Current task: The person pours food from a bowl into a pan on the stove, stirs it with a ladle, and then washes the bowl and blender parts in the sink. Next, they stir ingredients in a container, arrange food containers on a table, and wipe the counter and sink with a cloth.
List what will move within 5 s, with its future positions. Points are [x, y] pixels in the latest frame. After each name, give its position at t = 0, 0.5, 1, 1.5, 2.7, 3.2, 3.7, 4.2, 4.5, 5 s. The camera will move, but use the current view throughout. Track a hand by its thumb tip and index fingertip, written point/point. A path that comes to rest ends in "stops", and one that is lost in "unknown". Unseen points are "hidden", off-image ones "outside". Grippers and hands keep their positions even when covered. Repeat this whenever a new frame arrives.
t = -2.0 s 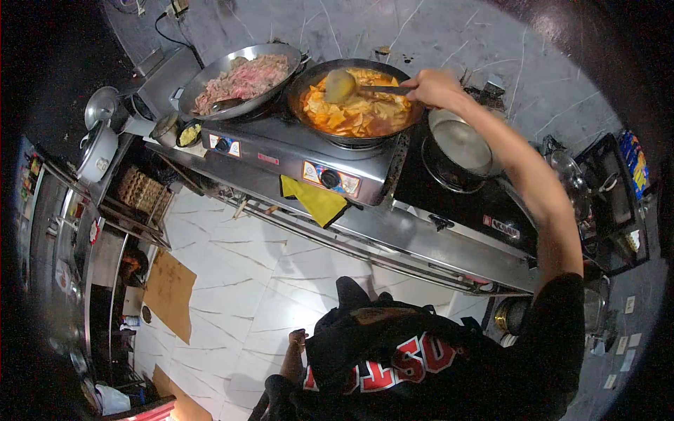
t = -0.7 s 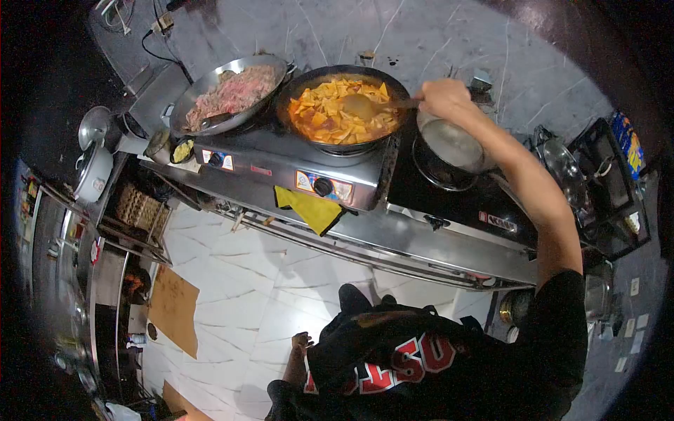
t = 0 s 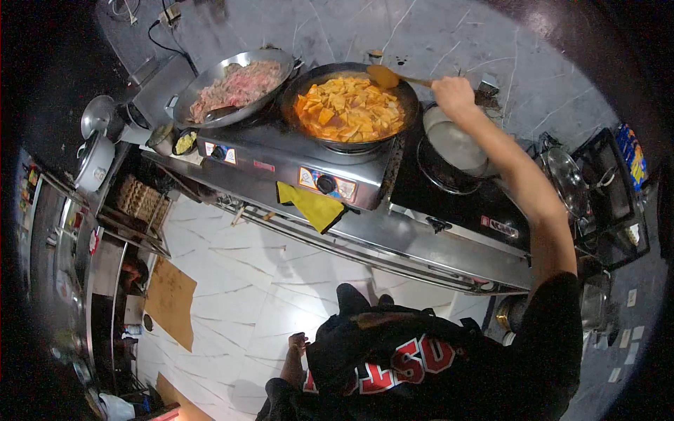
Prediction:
long metal ladle: [405, 79] [373, 110] [380, 81] [362, 80] [421, 89] [402, 114] [398, 113] [401, 99] [395, 120] [382, 100]
right hand: [440, 88]/[440, 89] [408, 115]/[403, 108] [403, 71]/[402, 71] [383, 83]/[378, 79] [470, 73]/[462, 67] [437, 124]/[438, 124] [453, 131]/[449, 118] [455, 108]/[452, 97] [442, 129]/[439, 118] [434, 102]/[432, 95]

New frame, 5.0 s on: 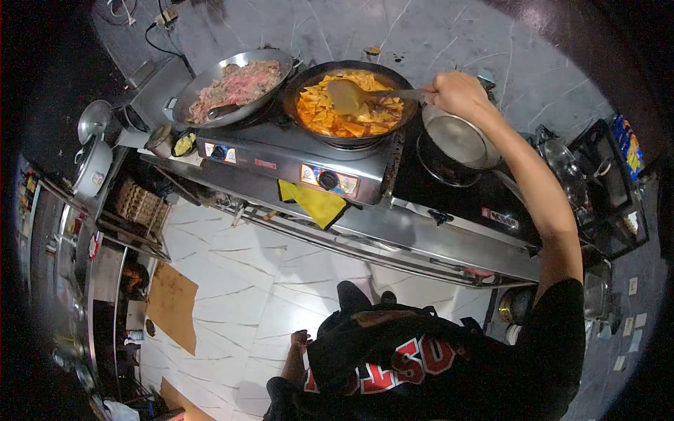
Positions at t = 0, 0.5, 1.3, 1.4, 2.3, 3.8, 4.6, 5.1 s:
long metal ladle: [383, 95] [391, 87] [374, 108] [377, 107] [412, 92] [384, 97] [422, 51] [405, 119]
left hand: [306, 326]/[308, 325] [305, 329]/[308, 329] [302, 323]/[305, 321] [302, 324]/[305, 322] [304, 326]/[305, 325] [298, 323]/[301, 322] [295, 307]/[297, 306] [295, 309]/[297, 308]
right hand: [434, 96]/[432, 89] [433, 94]/[431, 85] [417, 113]/[400, 106] [426, 109]/[408, 101] [455, 100]/[444, 93] [421, 103]/[418, 100] [464, 114]/[467, 106] [445, 159]/[444, 151]

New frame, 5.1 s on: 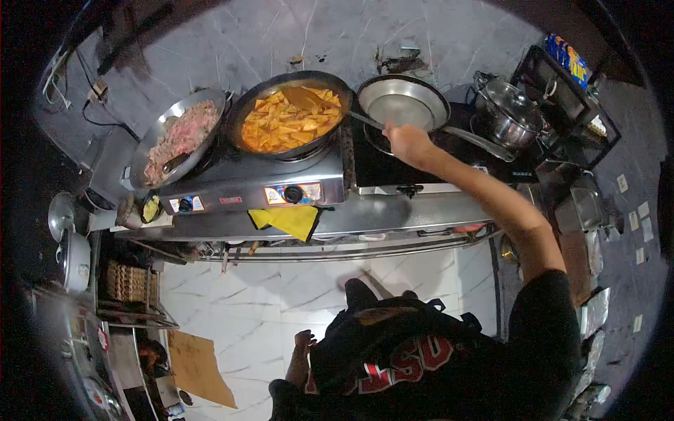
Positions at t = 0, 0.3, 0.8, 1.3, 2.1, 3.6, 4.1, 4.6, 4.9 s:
long metal ladle: [342, 111] [345, 124] [607, 161] hidden hidden hidden hidden hidden hidden
blender jar with yellow paste: [130, 213] [130, 213] [130, 213] [130, 213] [130, 213] [130, 213] [134, 209] [124, 222] [103, 278]
clear plastic blender lid: [125, 210] [125, 210] [125, 210] [125, 210] [125, 210] [125, 210] [131, 206] [123, 219] [102, 277]
left hand: [309, 327]/[311, 326] [319, 329]/[321, 328] [371, 299]/[371, 300] [381, 306]/[384, 306] [326, 372]/[330, 371] [117, 255]/[119, 253] [123, 216]/[127, 215] [108, 236]/[110, 233] [107, 292]/[107, 290]
right hand: [392, 134]/[389, 127] [371, 149]/[379, 159] [594, 195]/[583, 205] [579, 205]/[579, 202] [414, 276]/[405, 271] [132, 215]/[135, 203] [132, 195]/[141, 190] [137, 200]/[141, 198] [97, 265]/[100, 262]

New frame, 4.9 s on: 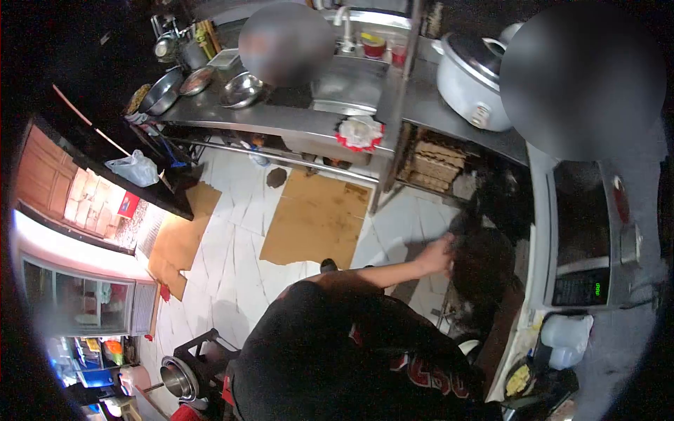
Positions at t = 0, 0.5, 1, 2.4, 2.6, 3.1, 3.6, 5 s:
blender jar with yellow paste: [482, 265] [316, 134] [278, 116] [244, 89] stops
clear plastic blender lid: [484, 263] [314, 128] [274, 112] [241, 86] stops
shiny steel mixing bowl: [242, 91] [242, 91] [242, 91] [318, 84] [328, 86] [345, 81] [347, 76] [351, 82]
left hand: [455, 254]/[457, 241] [283, 131]/[285, 128] [251, 121]/[252, 122] [297, 76]/[298, 80] [305, 71]/[308, 78] [324, 60]/[326, 69] [325, 61]/[329, 72] [335, 76]/[340, 84]
right hand: [510, 282]/[510, 274] [332, 116]/[347, 113] [281, 76]/[295, 82] [344, 61]/[345, 62] [354, 44]/[351, 45] [340, 71]/[342, 65] [328, 67]/[331, 63] [353, 57]/[353, 62]

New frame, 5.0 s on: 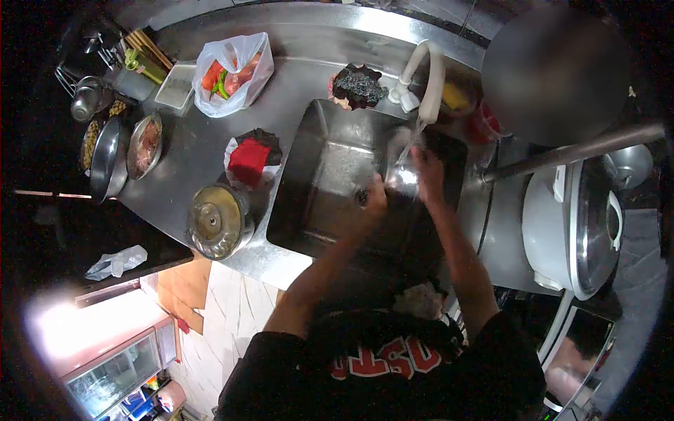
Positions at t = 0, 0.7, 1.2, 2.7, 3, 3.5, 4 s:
shiny steel mixing bowl: [401, 174] [405, 195] [376, 187] [386, 185] [364, 170] [377, 186] [371, 182]
left hand: [377, 171]/[381, 176] [356, 173]/[374, 176] [341, 180]/[338, 162] [373, 157]/[376, 165] [320, 156]/[338, 163] [378, 161]/[381, 168] [376, 225]/[383, 212]
right hand: [417, 149]/[413, 154] [359, 182]/[358, 156] [412, 184]/[407, 173] [379, 145]/[381, 142] [374, 219]/[376, 199] [387, 167]/[390, 153] [404, 100]/[409, 97]

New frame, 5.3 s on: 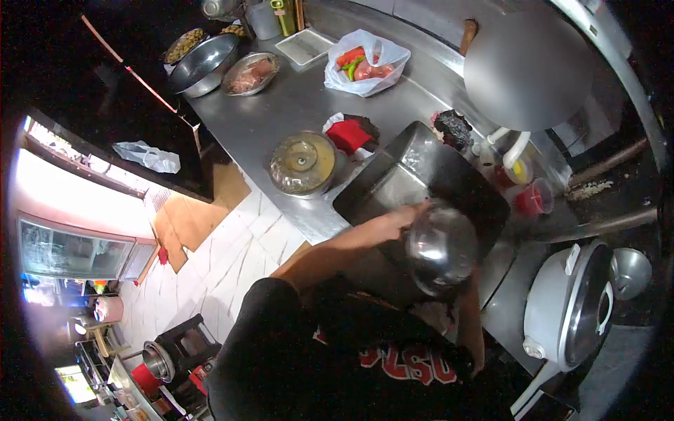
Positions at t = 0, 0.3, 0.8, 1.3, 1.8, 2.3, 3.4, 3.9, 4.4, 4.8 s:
clear plastic blender lid: [302, 162] [302, 162] [302, 162] [307, 162] [345, 136] [428, 204] [433, 212] [434, 214] [441, 192] [435, 192]
shiny steel mixing bowl: [441, 248] [470, 240] [224, 43] [207, 64] stops
left hand: [427, 196]/[433, 208] [460, 238]/[470, 225] [200, 64]/[204, 58] [196, 66]/[198, 63] [289, 115]/[323, 81] [428, 184]/[420, 189] [437, 185]/[440, 197] [427, 189]/[430, 196] [415, 206]/[410, 186] [418, 210]/[422, 194]
right hand: [465, 269]/[464, 258] [446, 261]/[448, 255] [380, 202]/[391, 190] [288, 193]/[291, 167] [318, 167]/[332, 139] [471, 179]/[476, 174] [446, 196]/[441, 198] [453, 219]/[461, 212] [448, 207]/[457, 189] [452, 204]/[456, 196]

